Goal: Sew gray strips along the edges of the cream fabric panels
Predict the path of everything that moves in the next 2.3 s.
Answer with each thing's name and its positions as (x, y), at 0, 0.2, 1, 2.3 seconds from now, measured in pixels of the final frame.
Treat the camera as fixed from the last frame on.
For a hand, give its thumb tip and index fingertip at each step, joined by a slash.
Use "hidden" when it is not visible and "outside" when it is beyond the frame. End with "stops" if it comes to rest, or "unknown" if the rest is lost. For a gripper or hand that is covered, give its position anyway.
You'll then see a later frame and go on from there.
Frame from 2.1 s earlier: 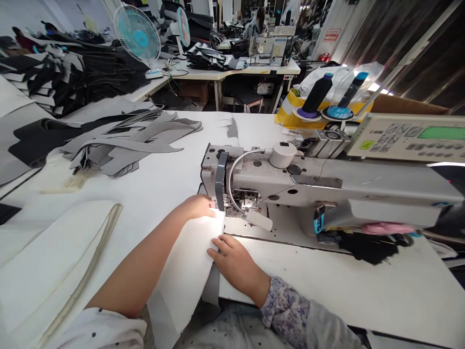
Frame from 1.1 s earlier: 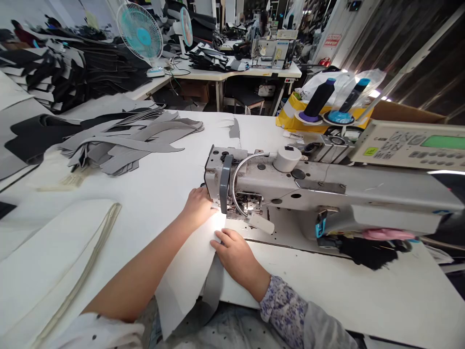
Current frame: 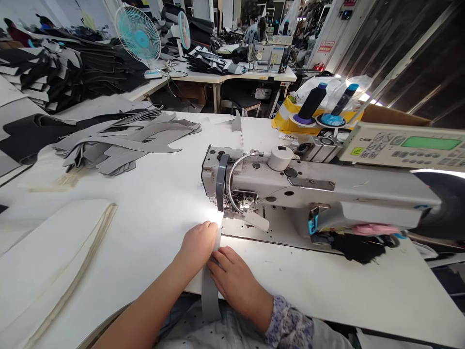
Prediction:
cream fabric panel: (190, 221) (194, 210) (193, 197) (194, 189)
gray fabric strip: (214, 254) (211, 257) (217, 229) (218, 222)
left hand: (208, 233)/(211, 238) (208, 229)/(213, 231) (203, 232)/(208, 235) (211, 224)/(218, 219)
right hand: (212, 273)/(207, 267) (211, 266)/(204, 254) (208, 263)/(205, 246) (211, 252)/(209, 242)

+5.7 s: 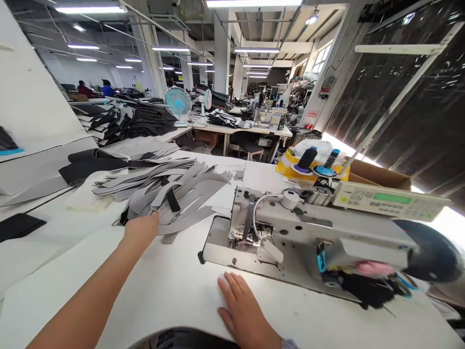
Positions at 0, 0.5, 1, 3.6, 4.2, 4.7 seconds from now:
gray fabric strip: (161, 197) (229, 294) (230, 303) (227, 285) (227, 288) (228, 313)
cream fabric panel: hidden hidden hidden (67, 288) (66, 283) (199, 266)
left hand: (160, 220)/(158, 218) (214, 302)/(219, 289) (233, 254)/(236, 243) unknown
right hand: (225, 307)/(219, 281) (232, 304)/(221, 292) (239, 303)/(225, 283) outside/(206, 346) outside (230, 290)/(219, 278)

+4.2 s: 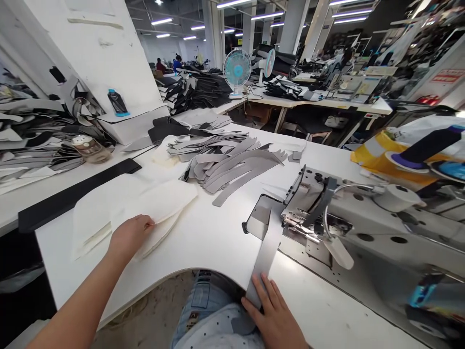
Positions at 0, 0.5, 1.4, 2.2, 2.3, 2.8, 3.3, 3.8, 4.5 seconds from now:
gray fabric strip: (265, 257) (266, 278) (266, 290) (265, 286) (264, 285) (263, 281) (262, 269) (266, 275) (271, 263)
cream fabric panel: (153, 207) (244, 229) (246, 261) (246, 259) (245, 257) (242, 255) (249, 246) (254, 229) (259, 212)
left hand: (154, 224)/(151, 230) (237, 259)/(254, 251) (271, 223)/(263, 222) (272, 222)/(264, 221) unknown
right hand: (261, 312)/(243, 300) (271, 261)/(262, 246) (272, 265)/(267, 255) (272, 260)/(268, 258) (272, 259)/(268, 258) (271, 256)/(267, 254) (273, 243)/(269, 241) (267, 270)/(266, 264) (264, 279)/(264, 263)

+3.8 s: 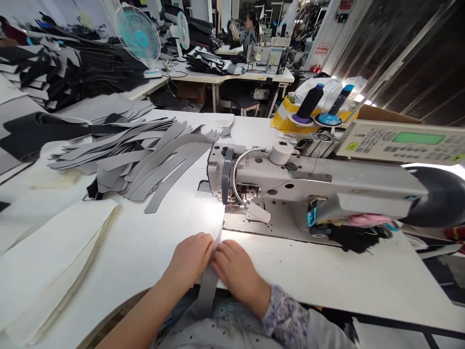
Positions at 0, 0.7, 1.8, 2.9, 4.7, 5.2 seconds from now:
gray fabric strip: (211, 267) (217, 251) (220, 224) (219, 219) (219, 213) hidden
cream fabric panel: (190, 228) (194, 207) (196, 192) (196, 185) (227, 140) (234, 132)
gray fabric strip: hidden hidden hidden hidden (172, 180) (179, 173)
left hand: (209, 242)/(208, 251) (210, 224)/(214, 228) (214, 214)/(216, 219) (208, 220)/(220, 215) unknown
right hand: (212, 260)/(210, 255) (212, 270)/(210, 255) (212, 257)/(210, 243) (215, 247)/(213, 237) (218, 232)/(214, 221) (218, 232)/(211, 224)

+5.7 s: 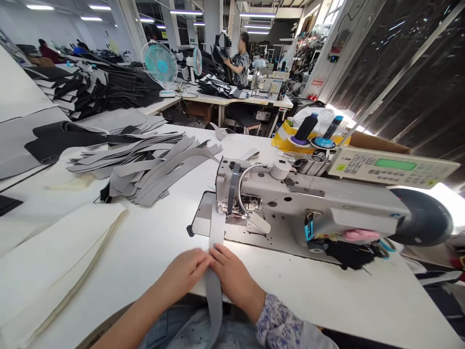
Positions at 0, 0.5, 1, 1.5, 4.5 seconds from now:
cream fabric panel: (62, 247) (62, 247) (62, 247) (62, 247) (57, 259)
left hand: (206, 253)/(209, 257) (221, 237)/(226, 228) (221, 232)/(225, 221) (222, 230)/(226, 220) (57, 269)/(48, 282)
right hand: (215, 270)/(204, 258) (215, 283)/(204, 271) (211, 293)/(203, 281) (211, 290)/(203, 276) (206, 318)/(198, 312)

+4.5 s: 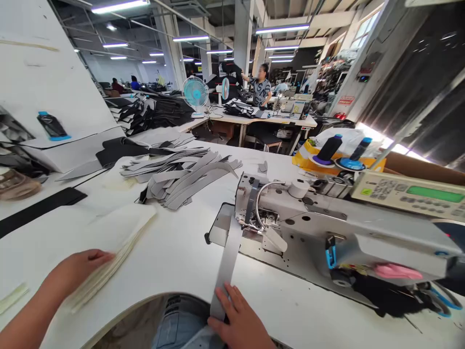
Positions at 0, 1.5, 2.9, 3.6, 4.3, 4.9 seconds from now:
gray fabric strip: (227, 264) (227, 306) (228, 300) (227, 298) stops
cream fabric panel: (109, 242) (208, 280) (209, 273) stops
left hand: (109, 250)/(101, 260) (229, 235)/(234, 232) (235, 230)/(232, 228) stops
right hand: (217, 329)/(210, 320) (233, 279)/(225, 271) (234, 270)/(227, 265) (233, 267)/(228, 265) (234, 268)/(228, 270) (233, 265)/(229, 264)

